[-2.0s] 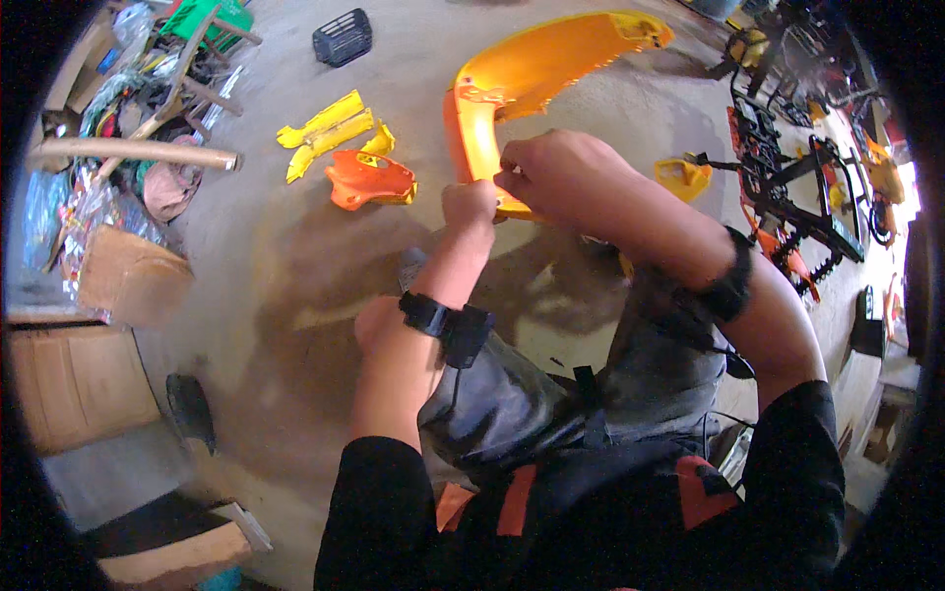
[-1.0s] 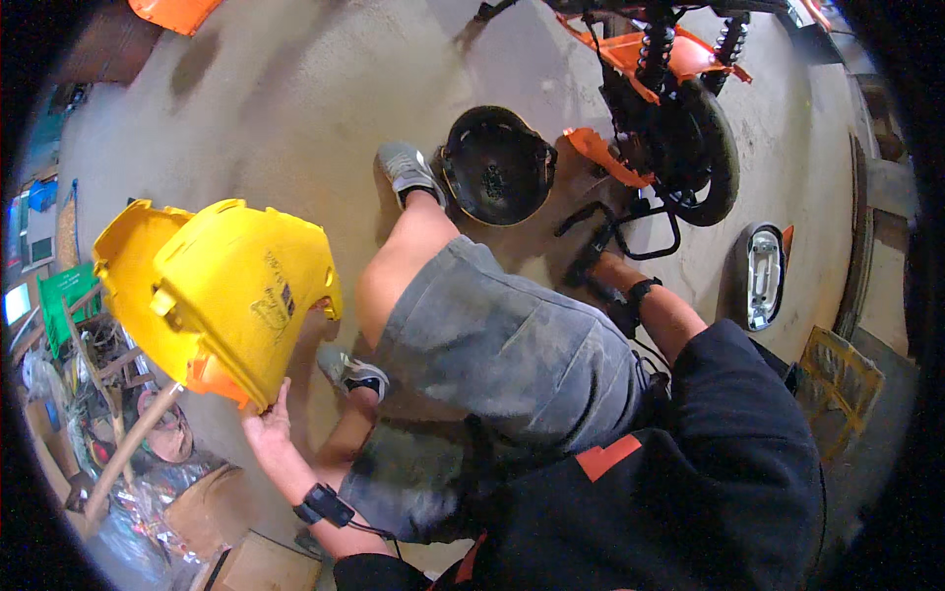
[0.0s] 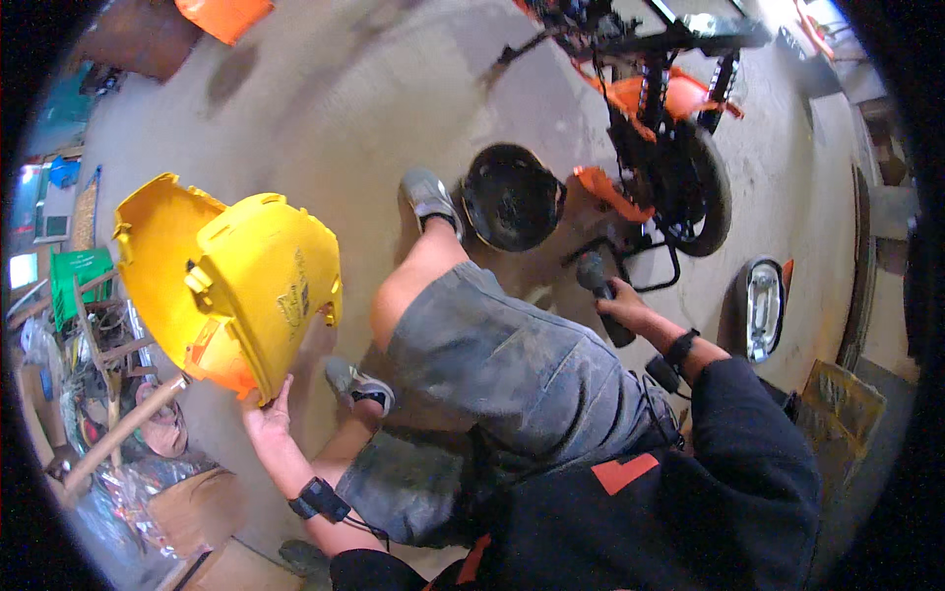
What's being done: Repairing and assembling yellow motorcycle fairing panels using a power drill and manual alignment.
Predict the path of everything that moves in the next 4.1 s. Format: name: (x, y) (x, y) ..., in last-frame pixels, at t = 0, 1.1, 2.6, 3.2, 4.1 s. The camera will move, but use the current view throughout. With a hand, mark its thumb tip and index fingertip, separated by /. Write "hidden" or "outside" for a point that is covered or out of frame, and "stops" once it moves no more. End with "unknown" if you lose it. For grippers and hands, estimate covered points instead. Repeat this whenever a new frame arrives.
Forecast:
yellow and orange U-shaped fairing assembly: (233, 288) (259, 304) (258, 296) (262, 293) (254, 298)
black cordless power drill: (604, 295) (255, 354) (276, 499) (279, 487) (276, 496)
left hand: (256, 387)/(258, 373) (277, 377)/(275, 362) (276, 366)/(280, 352) (279, 368)/(281, 351) (277, 375)/(282, 362)
right hand: (597, 305)/(602, 286) (262, 504)/(195, 334) (319, 443)/(309, 418) (302, 435)/(302, 420) (310, 434)/(310, 420)

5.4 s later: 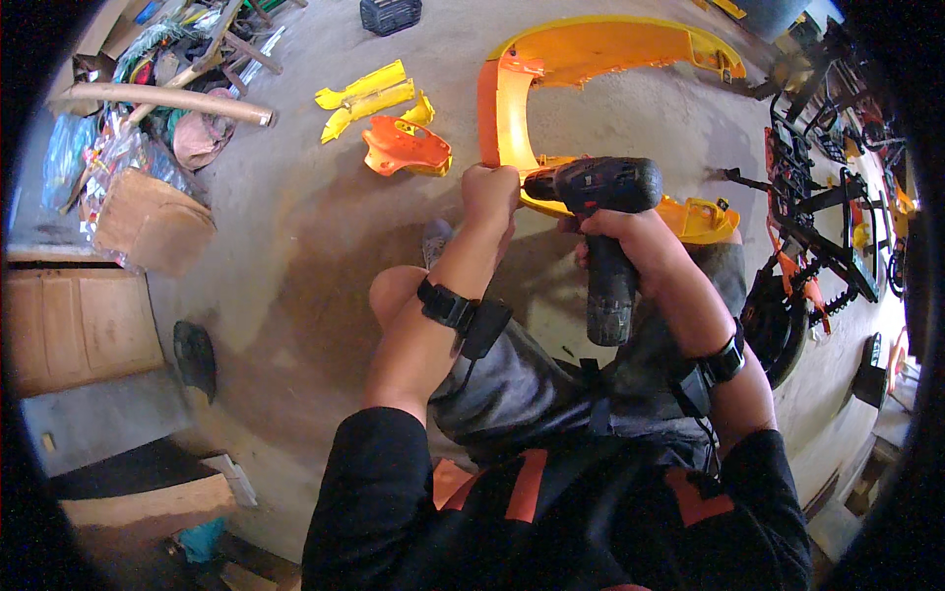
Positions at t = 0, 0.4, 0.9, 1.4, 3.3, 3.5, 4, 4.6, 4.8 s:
yellow and orange U-shaped fairing assembly: (576, 121) (575, 117) (566, 111) (582, 109) (494, 105) (492, 108) (491, 102) (537, 111) (558, 112)
black cordless power drill: (605, 214) (603, 215) (601, 212) (608, 222) (660, 365) (668, 357) (656, 361) hidden hidden
left hand: (512, 176)/(517, 167) (510, 172)/(516, 164) (502, 172)/(507, 171) (516, 165)/(522, 153) (430, 173)/(424, 168) (432, 171)/(427, 171) (432, 165)/(426, 163) (517, 186)/(510, 174) (534, 181)/(528, 169)
right hand: (588, 223)/(574, 206) (573, 214)/(572, 207) (573, 224)/(572, 216) (588, 232)/(576, 195) (667, 377)/(679, 352) (671, 371)/(689, 347) (659, 382)/(671, 363) (744, 174)/(719, 174) (714, 139)/(675, 148)

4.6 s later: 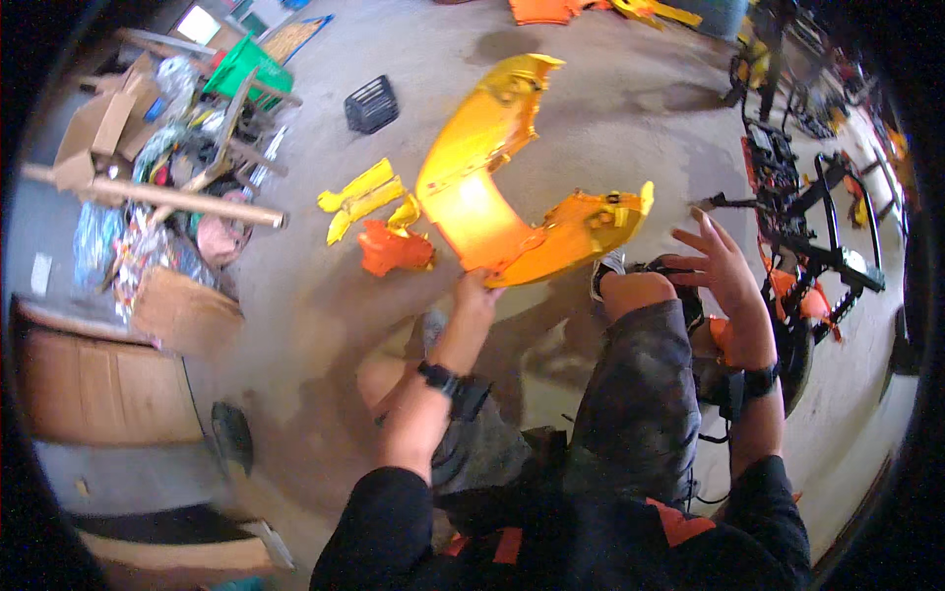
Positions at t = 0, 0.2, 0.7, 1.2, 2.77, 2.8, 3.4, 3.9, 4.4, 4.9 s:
yellow and orange U-shaped fairing assembly: (502, 199) (524, 195) (504, 240) (509, 255) (539, 292) (540, 292) (535, 292) (529, 305) (524, 313) (507, 310)
left hand: (492, 274)/(486, 263) (508, 267)/(504, 255) (472, 287)/(468, 271) (511, 304)/(522, 296) (553, 322)/(552, 319) (551, 318)/(550, 313) (499, 314)/(492, 312) (484, 333)/(480, 336) (478, 344)/(471, 343) (374, 285)/(377, 283)
right hand: (702, 220)/(683, 224) (664, 192)/(628, 212) (617, 248)/(598, 243) (589, 272)/(579, 262) (577, 329)/(587, 285) (578, 328)/(589, 286) (599, 317)/(606, 314) (605, 319)/(611, 317) (589, 328)/(592, 328) (757, 262)/(749, 254)

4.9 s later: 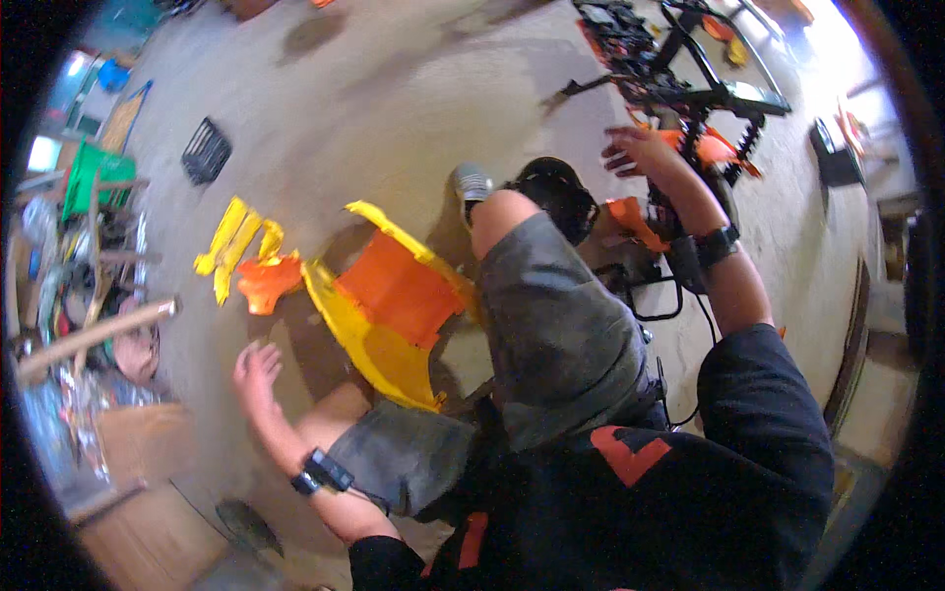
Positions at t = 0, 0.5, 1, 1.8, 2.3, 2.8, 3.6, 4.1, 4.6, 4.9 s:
left hand: (250, 345)/(255, 340) (247, 355)/(248, 352) (255, 338)/(261, 342) (256, 341)/(264, 346) (262, 336)/(268, 338) (262, 338)/(270, 340) (268, 331)/(279, 332) (346, 248)/(366, 239) (377, 256)/(388, 260) (324, 254)/(331, 259)
right hand: (615, 138)/(604, 134) (586, 262)/(585, 261) (555, 227)/(551, 221) (559, 226)/(561, 232) (550, 232)/(553, 234) (542, 231)/(543, 232) (553, 231)/(555, 227) (436, 202)/(436, 195) (383, 269)/(371, 253) (323, 270)/(315, 252)

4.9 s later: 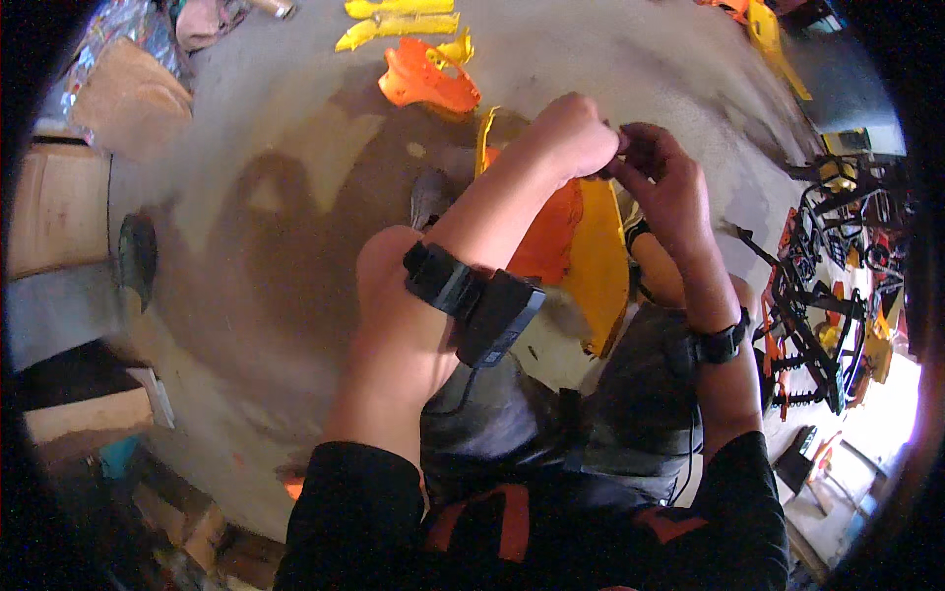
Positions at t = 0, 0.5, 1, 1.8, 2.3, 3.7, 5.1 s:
left hand: (621, 144)/(608, 152) (534, 75)/(511, 93) (417, 67)/(406, 93) (439, 50)/(430, 84) (438, 53)/(433, 80) (447, 70)/(438, 96) (478, 85)/(466, 108)
right hand: (620, 158)/(626, 137) (580, 167)/(587, 170) (579, 209)/(583, 215) (582, 198)/(587, 202) (594, 207)/(596, 210) (584, 217)/(590, 211) (569, 218)/(570, 217)

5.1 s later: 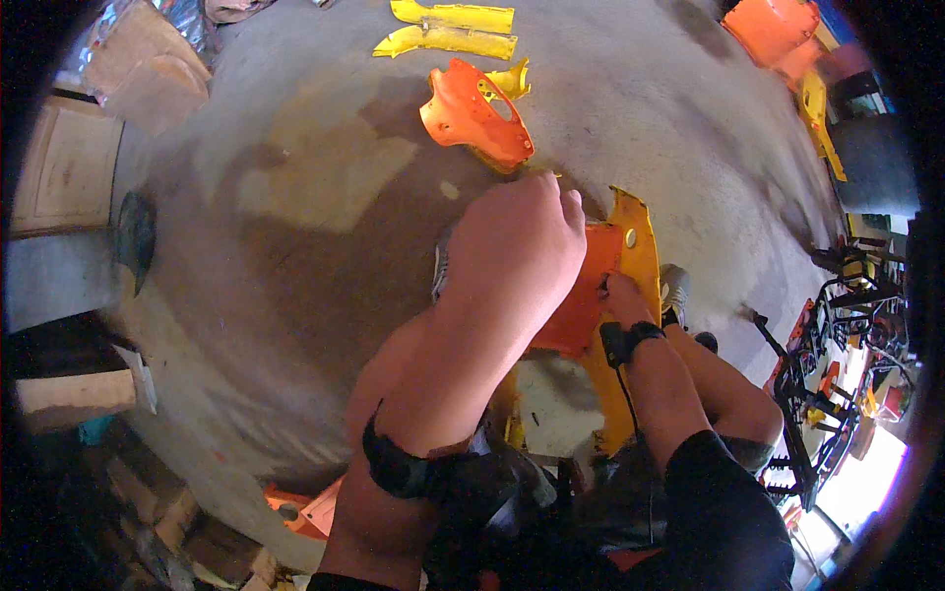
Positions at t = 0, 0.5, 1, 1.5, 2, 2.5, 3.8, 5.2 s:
left hand: (568, 195)/(544, 215) (570, 199)/(548, 220) (569, 193)/(544, 214) (575, 192)/(555, 214) (590, 199)/(565, 216) (587, 217)/(577, 217) (592, 229)/(580, 222) (628, 226)/(617, 234)
right hand: (598, 287)/(599, 287) (606, 286)/(614, 284) (607, 288)/(613, 283) (609, 297)/(614, 289) (607, 299)/(611, 290) (605, 294)/(607, 283) (590, 295)/(588, 280) (572, 300)/(566, 281)

